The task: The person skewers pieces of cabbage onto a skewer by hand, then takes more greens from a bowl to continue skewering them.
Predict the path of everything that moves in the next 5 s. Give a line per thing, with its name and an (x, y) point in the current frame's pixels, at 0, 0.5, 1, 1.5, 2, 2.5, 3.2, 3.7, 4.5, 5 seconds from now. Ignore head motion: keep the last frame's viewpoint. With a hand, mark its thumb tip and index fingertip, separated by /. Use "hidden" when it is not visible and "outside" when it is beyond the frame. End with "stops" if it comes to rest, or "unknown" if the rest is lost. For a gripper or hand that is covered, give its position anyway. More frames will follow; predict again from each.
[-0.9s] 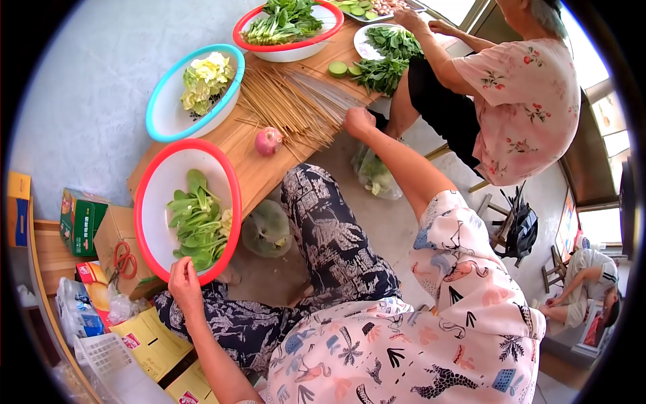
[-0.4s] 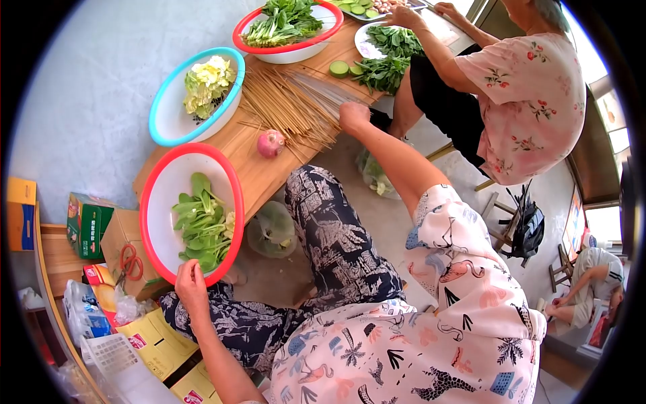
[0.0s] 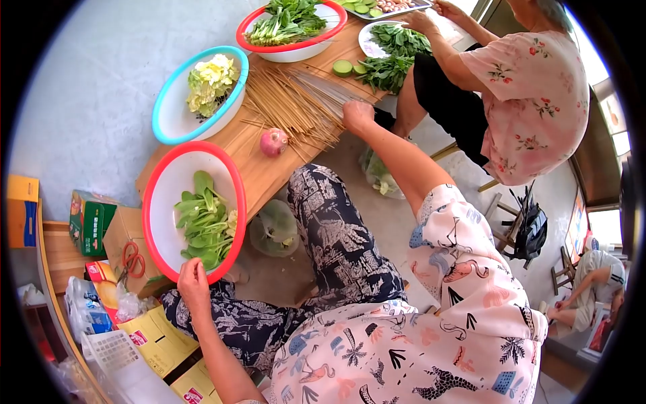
thin metal skewer: hidden hidden hidden hidden hidden (267, 275) (267, 239) (268, 233) (271, 236) (279, 259)
pale cabbage piece: (231, 220) (231, 220) (231, 220) (231, 220) (231, 220) (231, 220) (231, 220) (231, 220) (214, 213) (190, 242)
left hand: (199, 265)/(198, 261) (201, 264)/(200, 260) (203, 264)/(201, 261) (202, 266)/(200, 262) (202, 266)/(200, 262) (245, 258)/(255, 248) (205, 248)/(208, 242) (211, 248)/(211, 240) (212, 217)/(211, 217) (193, 245)/(190, 234)
right hand: (350, 118)/(349, 115) (346, 120)/(347, 116) (349, 114)/(350, 112) (349, 115)/(349, 112) (342, 130)/(345, 135) (291, 290)/(293, 289) (262, 220)/(256, 226) (264, 222)/(261, 229) (264, 226)/(261, 233) (264, 249)/(262, 255)

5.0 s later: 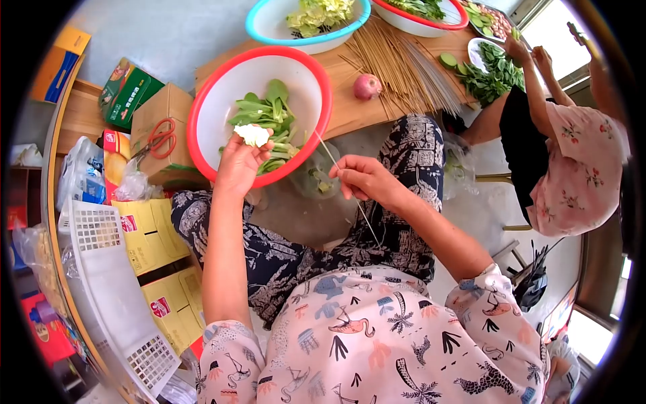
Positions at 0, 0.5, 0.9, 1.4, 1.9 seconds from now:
thin metal skewer: (350, 189) (345, 224) (336, 225) (327, 222) (310, 218)
pale cabbage piece: (252, 134) (261, 146) (256, 156) (247, 151) (246, 152)
left hand: (255, 139)/(256, 127) (249, 150)/(266, 132) (249, 151)/(259, 139) (239, 154)/(244, 139) (239, 153)/(243, 141)
right hand: (341, 172)/(333, 177) (323, 205)/(319, 209) (323, 209)/(317, 212) (313, 211)/(307, 215) (297, 206)/(292, 211)

